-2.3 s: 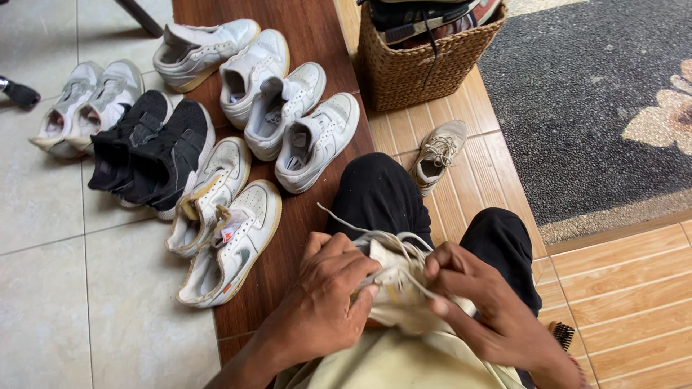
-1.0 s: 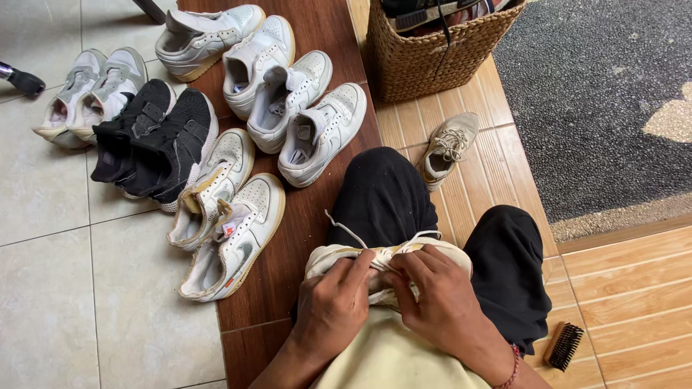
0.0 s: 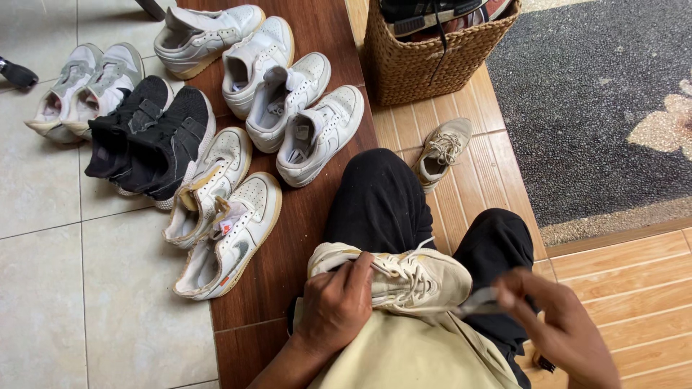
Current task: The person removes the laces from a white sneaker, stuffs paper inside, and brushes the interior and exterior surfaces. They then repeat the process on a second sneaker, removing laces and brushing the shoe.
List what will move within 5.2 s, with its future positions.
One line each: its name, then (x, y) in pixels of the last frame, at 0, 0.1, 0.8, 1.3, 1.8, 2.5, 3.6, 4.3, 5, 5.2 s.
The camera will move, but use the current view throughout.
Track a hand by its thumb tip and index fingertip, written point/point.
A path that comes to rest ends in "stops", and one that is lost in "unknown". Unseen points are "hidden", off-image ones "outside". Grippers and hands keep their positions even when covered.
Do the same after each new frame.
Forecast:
cream lace-up sneaker: (391, 279) (396, 276) (392, 271) (383, 265) (380, 264) (380, 267) (387, 262) stops
left hand: (368, 268)/(368, 250) (376, 270)/(375, 258) (382, 285)/(378, 268) (374, 286)/(368, 269) (374, 281)/(372, 262) (378, 282)/(382, 257) (377, 272)/(383, 244) (375, 276)/(379, 251) stops
right hand: (502, 297)/(503, 300) (498, 273)/(497, 262) (424, 277)/(413, 263) (417, 282)/(406, 258) (414, 324)/(415, 321) (411, 278)/(390, 256) (427, 262)/(410, 240) (425, 266)/(402, 245) (406, 276)/(404, 265) (429, 287)/(426, 289)

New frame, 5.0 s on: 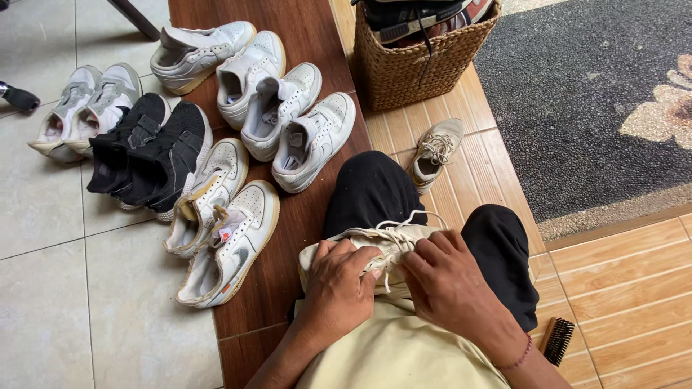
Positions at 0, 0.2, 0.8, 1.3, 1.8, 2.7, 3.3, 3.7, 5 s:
cream lace-up sneaker: (386, 260) (389, 261) (388, 256) (401, 259) (397, 265) (397, 279) (397, 270) (398, 270) (401, 282)
left hand: (373, 274)/(375, 253) (375, 272)/(376, 251) (387, 271)/(383, 259) (398, 269)/(390, 266) (391, 268)/(389, 252) (403, 290)/(397, 288) (394, 272)/(389, 272) (393, 273)/(391, 258) (401, 289)/(406, 262)
right hand: (405, 274)/(403, 263) (427, 282)/(425, 285) (454, 151)/(447, 167) (486, 136)/(470, 162) (424, 258)/(410, 235) (446, 203)/(438, 221) (412, 285)/(404, 261) (417, 290)/(411, 277) (420, 291)/(416, 277)

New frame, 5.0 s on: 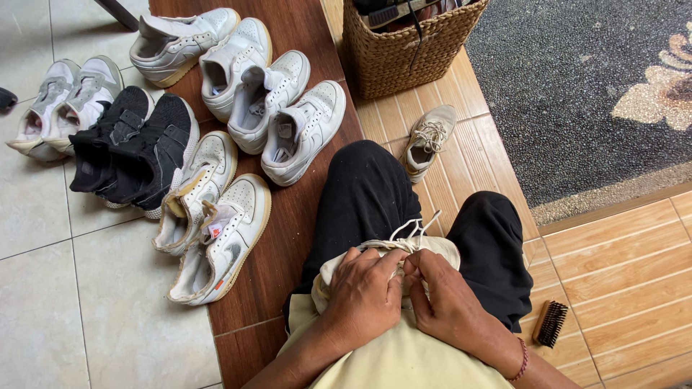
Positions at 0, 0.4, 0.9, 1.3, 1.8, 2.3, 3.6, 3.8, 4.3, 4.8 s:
cream lace-up sneaker: (394, 272) (395, 270) (395, 282) (401, 268) (403, 267) (409, 259) (402, 253) stops
left hand: (394, 279)/(399, 251) (393, 278)/(400, 246) (386, 290)/(401, 262) (393, 299)/(399, 279) (398, 291)/(404, 283) (405, 276)/(418, 258) (408, 266)/(420, 217) (413, 266)/(424, 222) (412, 266)/(419, 221) (412, 257)/(420, 229)
right hand: (413, 280)/(409, 266) (415, 283)/(417, 277) (434, 284)/(411, 261) (423, 312)/(426, 304) (473, 263)/(455, 278) (468, 237)/(471, 231) (424, 278)/(432, 273) (431, 270)/(439, 268) (429, 272)/(436, 254) (443, 318)/(451, 305)

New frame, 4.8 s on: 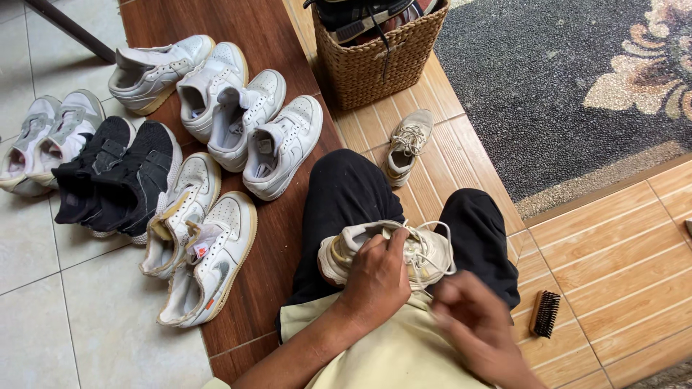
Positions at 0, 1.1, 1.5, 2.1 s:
cream lace-up sneaker: (389, 255) (398, 233) (453, 136) (429, 162)
left hand: (398, 260)/(404, 232) (363, 271)/(364, 241) (368, 226)/(359, 188) (372, 213)/(354, 183)
right hand: (431, 317)/(438, 304) (376, 296)/(374, 248) (436, 176)/(438, 165) (421, 195)/(419, 189)

